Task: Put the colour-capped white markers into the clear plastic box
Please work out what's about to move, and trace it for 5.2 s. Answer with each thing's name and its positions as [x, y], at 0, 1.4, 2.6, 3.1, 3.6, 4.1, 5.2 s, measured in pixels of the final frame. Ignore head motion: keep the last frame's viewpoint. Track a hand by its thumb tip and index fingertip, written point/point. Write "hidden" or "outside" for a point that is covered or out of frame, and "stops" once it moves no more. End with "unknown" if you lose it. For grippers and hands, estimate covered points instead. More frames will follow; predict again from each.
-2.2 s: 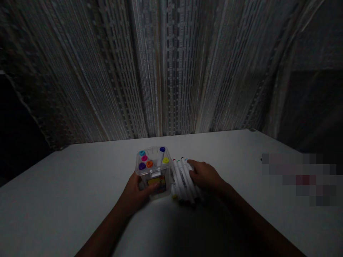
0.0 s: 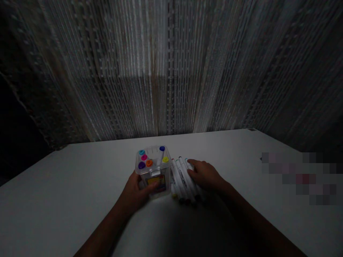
right hand: [189, 169]/[187, 160] [191, 171]/[187, 160] [191, 171]/[187, 160] [192, 170]/[187, 161] [192, 170]/[192, 172] [192, 170]/[187, 161] [192, 170]/[187, 167]

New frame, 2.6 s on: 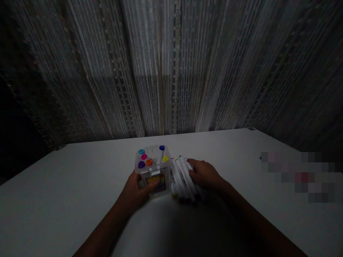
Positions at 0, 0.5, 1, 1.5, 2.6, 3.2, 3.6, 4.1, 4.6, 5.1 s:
left hand: [158, 179]/[156, 171] [159, 179]/[155, 172] [159, 179]/[156, 171] [159, 178]/[156, 170] [159, 179]/[156, 168] [159, 179]/[155, 163] [158, 179]/[156, 169] stops
right hand: [191, 170]/[187, 159] [192, 170]/[187, 160] [192, 169]/[192, 172] [192, 169]/[187, 160] [192, 170]/[187, 167] [192, 170]/[187, 167] [192, 170]/[187, 167] [192, 169]/[187, 165] [192, 170]/[187, 167] [192, 169]/[186, 164]

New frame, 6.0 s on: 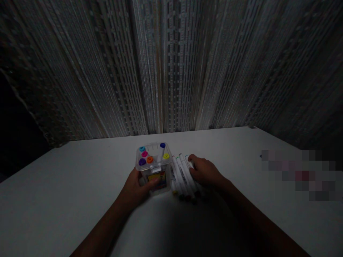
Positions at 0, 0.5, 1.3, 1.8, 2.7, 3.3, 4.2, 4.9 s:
clear plastic marker box: [154, 168] [154, 169] [154, 169] [154, 169] [154, 160] stops
white marker with light blue cap: [193, 166] [192, 156] [188, 155] [187, 155] [170, 185] [166, 188] [165, 183] [168, 183]
left hand: [159, 177]/[158, 168] [159, 176]/[157, 167] [158, 177]/[156, 167] [158, 176]/[157, 167] [153, 184]/[156, 185] [169, 189]/[170, 186] [164, 186]/[168, 178] [164, 186]/[166, 178]
right hand: [193, 168]/[189, 161] [190, 156]/[190, 161] [185, 156]/[188, 163] [184, 155]/[189, 162] [175, 191]/[177, 196] [173, 198]/[156, 192] [167, 191]/[155, 190] [170, 189]/[162, 190]

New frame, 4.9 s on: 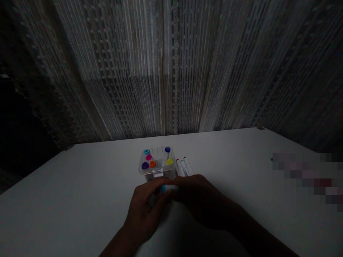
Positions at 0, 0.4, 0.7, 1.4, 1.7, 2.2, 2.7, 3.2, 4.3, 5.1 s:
white marker with light blue cap: [173, 188] [173, 189] [172, 189] [173, 188] [173, 188] [173, 188] [170, 194] [169, 200] [169, 202] [172, 190]
left hand: [168, 192]/[170, 183] [170, 191]/[173, 185] [171, 190]/[174, 185] [171, 190]/[174, 187] [172, 189]/[176, 186] [173, 190]/[177, 190] [163, 184]/[176, 180] [163, 188]/[178, 201] [164, 193]/[178, 206] [175, 193]/[172, 184]
right hand: [175, 196]/[166, 196] [177, 196]/[167, 196] [178, 197]/[170, 196] [178, 198]/[170, 198] [177, 198]/[169, 200] [177, 198]/[171, 199] [174, 205]/[167, 206] [172, 217]/[163, 204] [173, 217]/[165, 208] [175, 200]/[167, 190]

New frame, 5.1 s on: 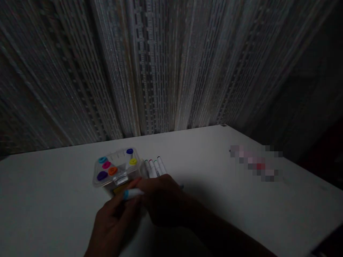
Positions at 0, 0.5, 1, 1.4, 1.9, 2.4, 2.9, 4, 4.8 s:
clear plastic marker box: [119, 173] [119, 173] [121, 186] [117, 189] [119, 185] stops
white marker with light blue cap: [137, 193] [150, 178] [120, 121] [114, 156] stops
white marker with bright green cap: hidden hidden [162, 186] [162, 186] [162, 186] [162, 186] [161, 176] [126, 150] [111, 161]
left hand: [139, 196]/[140, 187] [127, 203]/[124, 186] [95, 173]/[96, 147] [116, 190]/[114, 168] [117, 191]/[115, 168] [117, 187]/[114, 168] [119, 185]/[115, 167] [117, 186]/[113, 165] [116, 187]/[113, 167]
right hand: [139, 204]/[131, 194] [138, 186]/[145, 188] [107, 86]/[114, 86] [100, 157]/[97, 155] [116, 142]/[115, 146] [166, 173]/[164, 170] [164, 181]/[167, 178] [115, 144]/[128, 150] [104, 153]/[108, 161]

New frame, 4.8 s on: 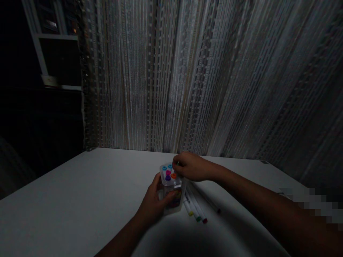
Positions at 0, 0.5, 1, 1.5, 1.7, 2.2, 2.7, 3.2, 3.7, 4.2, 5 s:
clear plastic marker box: [173, 189] [172, 189] [172, 188] [173, 187] [172, 185] [168, 182] stops
white marker with red cap: [196, 203] [196, 203] [196, 203] [196, 203] [196, 203] [193, 195] [193, 195] [193, 195] [193, 195] [195, 196] [196, 196]
left hand: [176, 190]/[171, 175] [176, 191]/[170, 173] [176, 191]/[171, 173] [175, 188]/[171, 172] [171, 184]/[167, 169] [173, 191]/[167, 182] [174, 194]/[166, 183] stops
right hand: [175, 163]/[174, 169] [171, 167]/[172, 174] [172, 167]/[169, 172] [195, 164]/[190, 166] [201, 182]/[198, 185] [197, 204]/[197, 199] [199, 203]/[199, 200] [199, 203]/[199, 200] [199, 202]/[199, 200] [201, 202]/[199, 198] [203, 204]/[200, 199]

